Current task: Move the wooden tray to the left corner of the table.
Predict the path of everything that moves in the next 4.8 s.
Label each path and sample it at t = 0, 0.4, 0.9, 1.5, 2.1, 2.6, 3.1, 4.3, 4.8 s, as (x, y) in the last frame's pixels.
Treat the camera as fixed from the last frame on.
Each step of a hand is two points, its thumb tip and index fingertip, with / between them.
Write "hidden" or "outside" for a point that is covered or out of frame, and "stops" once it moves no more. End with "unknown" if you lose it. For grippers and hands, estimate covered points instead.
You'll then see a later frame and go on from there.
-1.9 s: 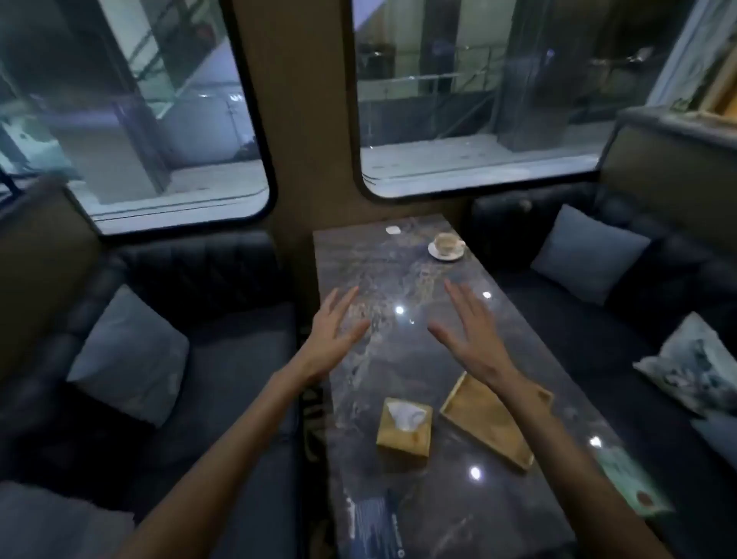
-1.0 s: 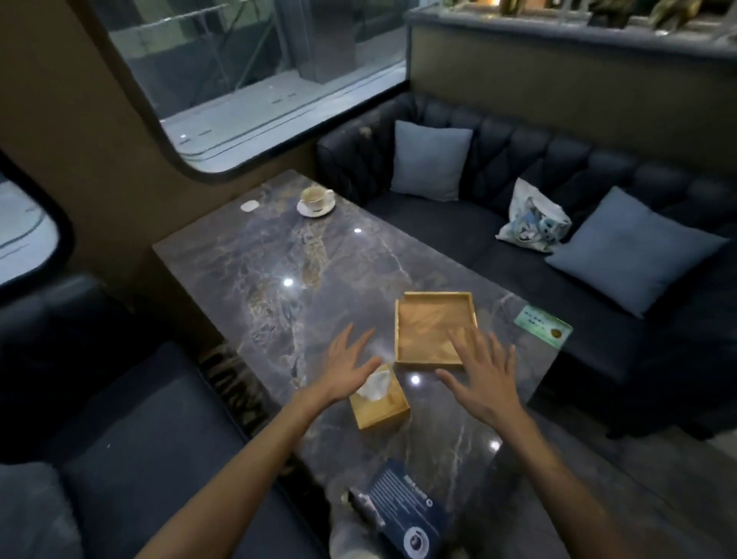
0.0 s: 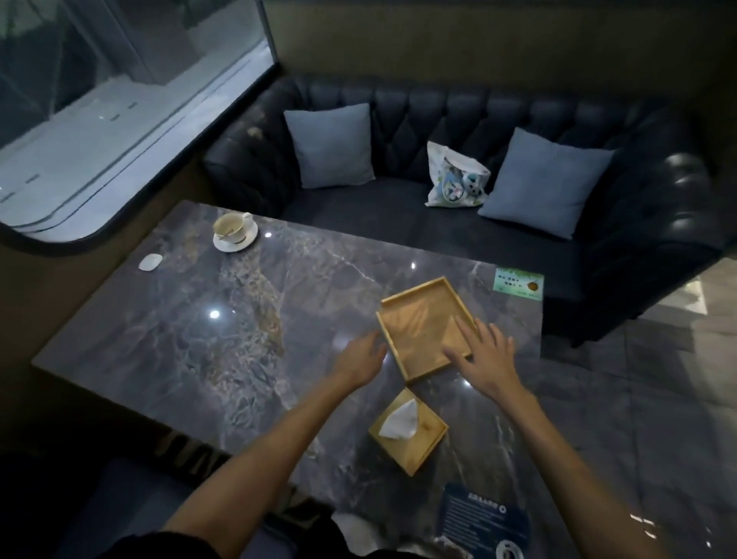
square wooden tray: (427, 328) (426, 328) (430, 339) (368, 347) (322, 363) (283, 377) (218, 394) (126, 331) (129, 313)
left hand: (384, 343)/(384, 337) (384, 336)/(379, 345) (376, 341)/(371, 333) (320, 351)/(313, 349) unknown
right hand: (449, 346)/(460, 318) (448, 326)/(469, 318) (444, 340)/(466, 324) (386, 353)/(410, 341) unknown

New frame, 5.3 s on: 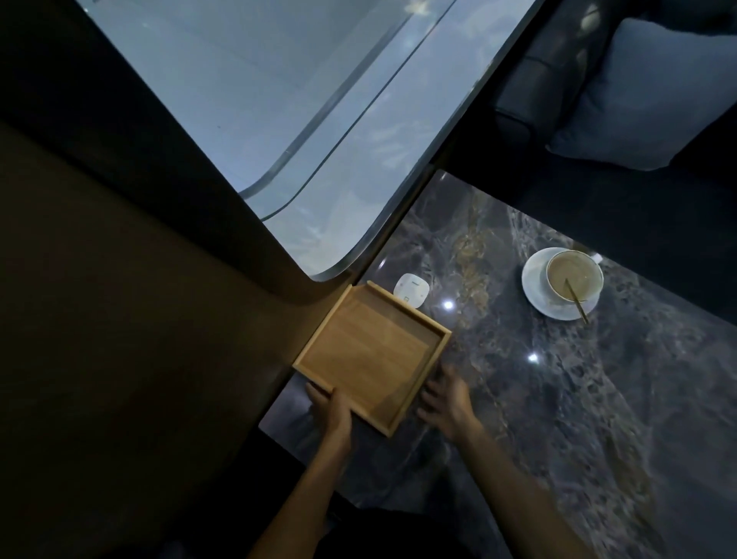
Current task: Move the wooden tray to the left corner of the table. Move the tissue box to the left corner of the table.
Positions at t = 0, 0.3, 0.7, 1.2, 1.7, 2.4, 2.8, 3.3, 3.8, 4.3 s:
left hand: (343, 389)/(317, 384) (340, 388)/(317, 375) (349, 399)/(335, 386) (367, 433)/(346, 390) (359, 410)/(353, 358) (385, 408)/(384, 360) (530, 497)/(535, 431) outside outside outside
right hand: (447, 363)/(433, 370) (436, 355)/(414, 370) (442, 383)/(418, 391) (380, 431)/(386, 398) (383, 421)/(379, 370) (427, 434)/(437, 382) (594, 524)/(625, 475) outside outside outside

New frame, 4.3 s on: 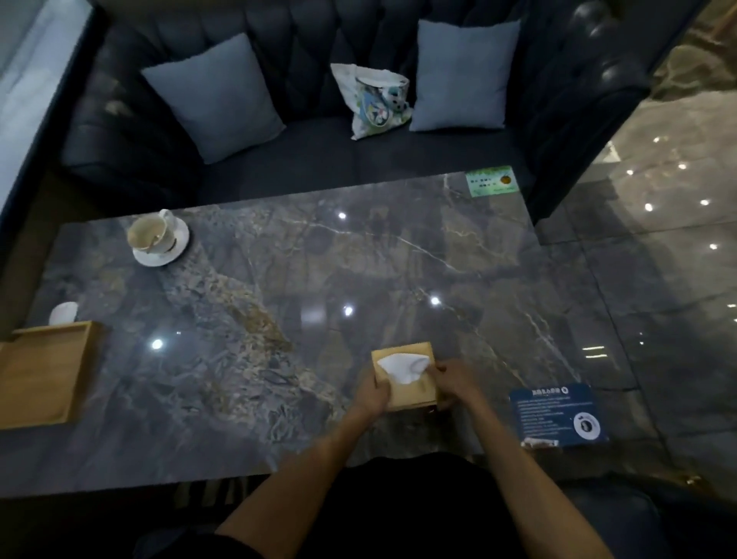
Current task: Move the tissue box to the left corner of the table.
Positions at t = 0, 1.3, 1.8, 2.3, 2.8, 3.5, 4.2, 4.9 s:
wooden tissue box: (404, 376) (340, 381) (339, 381) (279, 402) (166, 434) (6, 486) outside outside
left hand: (385, 382)/(382, 371) (321, 387)/(305, 380) (319, 391)/(305, 381) (251, 410)/(242, 407) (124, 454)/(117, 454) outside outside outside
right hand: (427, 363)/(431, 376) (334, 380)/(347, 377) (330, 382)/(342, 382) (246, 403)/(271, 396) (118, 442)/(147, 431) outside outside (40, 383)/(76, 351)

